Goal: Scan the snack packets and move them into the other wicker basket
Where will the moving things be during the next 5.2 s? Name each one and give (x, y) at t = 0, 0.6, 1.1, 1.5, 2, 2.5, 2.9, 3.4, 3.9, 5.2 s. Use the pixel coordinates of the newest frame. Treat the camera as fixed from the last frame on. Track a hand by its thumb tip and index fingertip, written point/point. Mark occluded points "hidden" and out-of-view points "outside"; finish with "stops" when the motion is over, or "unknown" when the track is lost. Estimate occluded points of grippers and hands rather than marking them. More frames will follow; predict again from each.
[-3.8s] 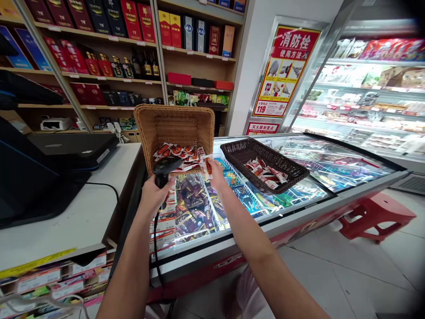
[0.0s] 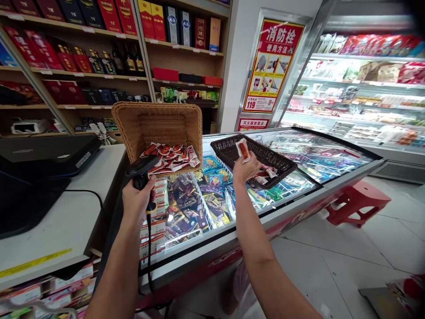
black barcode scanner: hidden (113, 171) (140, 168) (165, 173) (165, 173) (157, 172) (107, 173) (123, 172) (156, 173) (144, 171)
red and white snack packet: hidden (188, 153) (198, 156) (201, 158) (198, 159) (208, 155) hidden hidden hidden hidden
red and white snack packet: hidden hidden hidden hidden hidden hidden hidden (188, 154) (201, 162) hidden
right hand: (242, 157)/(246, 152) (189, 160)/(183, 160) (206, 157)/(206, 161) (208, 158)/(211, 165) (207, 157)/(211, 166) (216, 158)/(217, 161) (209, 157)/(209, 158) (187, 156)/(188, 158) (212, 158)/(209, 162) (231, 156)/(230, 155)

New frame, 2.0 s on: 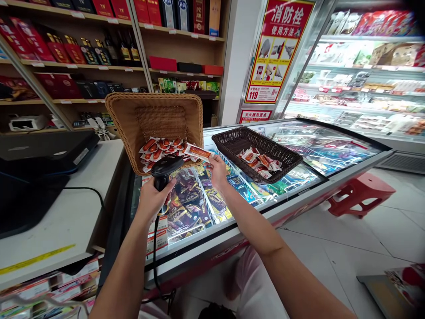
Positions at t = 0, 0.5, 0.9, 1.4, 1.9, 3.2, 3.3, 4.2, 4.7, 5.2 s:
black barcode scanner: (165, 169) (156, 168) (103, 171) (121, 169) (155, 170) (142, 168) (128, 168) (114, 171) (162, 172) (166, 172)
red and white snack packet: (199, 153) (209, 149) hidden hidden hidden hidden hidden hidden hidden hidden
red and white snack packet: hidden hidden hidden (188, 149) (202, 157) hidden hidden hidden hidden hidden
red and white snack packet: hidden hidden hidden hidden hidden hidden hidden (159, 148) (197, 160) (196, 162)
left hand: (179, 180)/(167, 185) (175, 178)/(161, 182) (129, 170)/(122, 178) (142, 171)/(134, 180) (172, 178)/(159, 184) (164, 174)/(150, 180) (153, 171)/(141, 178) (136, 171)/(130, 180) (175, 182)/(162, 187) (178, 185)/(166, 188)
right hand: (208, 152)/(212, 161) (217, 152)/(218, 155) (210, 151)/(210, 153) (187, 151)/(188, 153) (213, 152)/(210, 157) (233, 150)/(232, 149) (221, 152)/(224, 150) (163, 150)/(154, 149) (207, 170)/(201, 169) (207, 170)/(201, 171)

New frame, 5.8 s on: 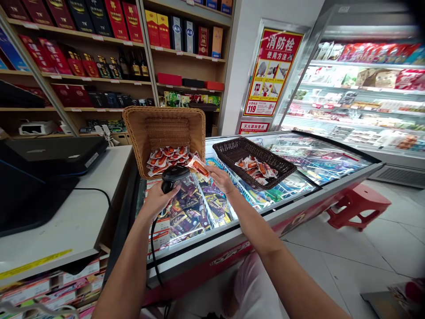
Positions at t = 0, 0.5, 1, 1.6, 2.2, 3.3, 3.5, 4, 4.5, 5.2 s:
black barcode scanner: (173, 176) (172, 175) (166, 173) (135, 163) (139, 167) (172, 173) (171, 173) (172, 174) (174, 175) (177, 177)
red and white snack packet: (200, 167) (201, 166) (218, 154) hidden hidden hidden hidden hidden hidden hidden
red and white snack packet: hidden hidden hidden hidden (168, 146) (204, 165) (203, 164) (204, 164) (204, 165) (217, 160)
left hand: (182, 188)/(171, 191) (182, 187)/(170, 191) (176, 183)/(163, 186) (147, 172)/(138, 174) (149, 176)/(141, 178) (183, 187)/(170, 189) (181, 187)/(167, 189) (182, 187)/(169, 191) (183, 188)/(172, 191) (185, 189)/(176, 192)
right hand: (208, 175)/(202, 175) (209, 174)/(204, 175) (227, 163)/(220, 162) (172, 153)/(179, 154) (175, 152)/(167, 147) (206, 173)/(200, 172) (208, 173)/(200, 172) (209, 173)/(201, 169) (210, 171)/(202, 170) (220, 162)/(219, 162)

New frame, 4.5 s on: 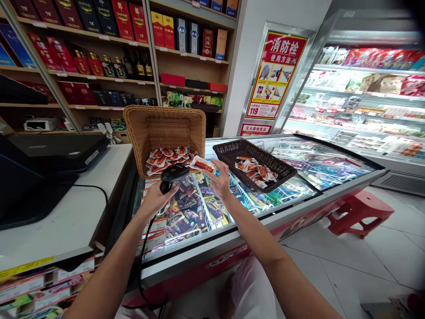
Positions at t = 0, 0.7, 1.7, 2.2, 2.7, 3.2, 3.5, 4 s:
black barcode scanner: (172, 175) (175, 177) (179, 178) (167, 175) (117, 167) (128, 169) (130, 170) hidden
red and white snack packet: (203, 166) (216, 162) (208, 164) (243, 159) hidden hidden hidden hidden
red and white snack packet: hidden hidden hidden hidden hidden hidden (157, 152) (204, 160)
left hand: (181, 189)/(169, 191) (182, 190)/(173, 192) (186, 190)/(174, 194) (176, 184)/(166, 188) (130, 174)/(125, 176) (138, 175)/(134, 176) (140, 175)/(136, 177) unknown
right hand: (208, 172)/(201, 171) (219, 164)/(218, 163) (209, 169)/(213, 173) (237, 160)/(243, 152) (169, 153)/(173, 154) (167, 158)/(167, 155) (166, 160)/(164, 154) (204, 163)/(206, 159)

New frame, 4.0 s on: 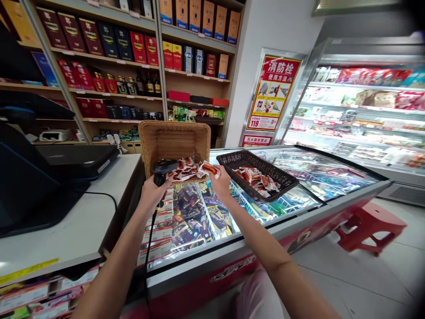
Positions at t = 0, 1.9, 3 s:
black barcode scanner: hidden (134, 174) (167, 179)
right hand: (210, 172)/(211, 167) (169, 166)/(172, 164) unknown

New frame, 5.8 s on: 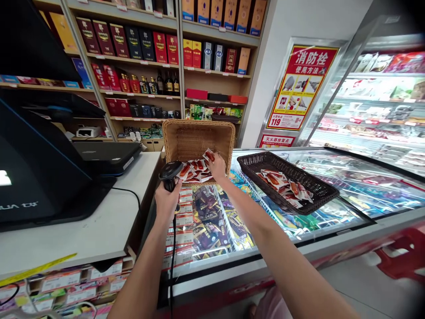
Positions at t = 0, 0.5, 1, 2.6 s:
black barcode scanner: hidden (199, 181) (203, 182) (157, 172)
red and white snack packet: (209, 156) (240, 172) (239, 171) hidden
right hand: (211, 161)/(209, 156) (242, 175)/(243, 171) (241, 176)/(243, 172) (198, 167)/(201, 164)

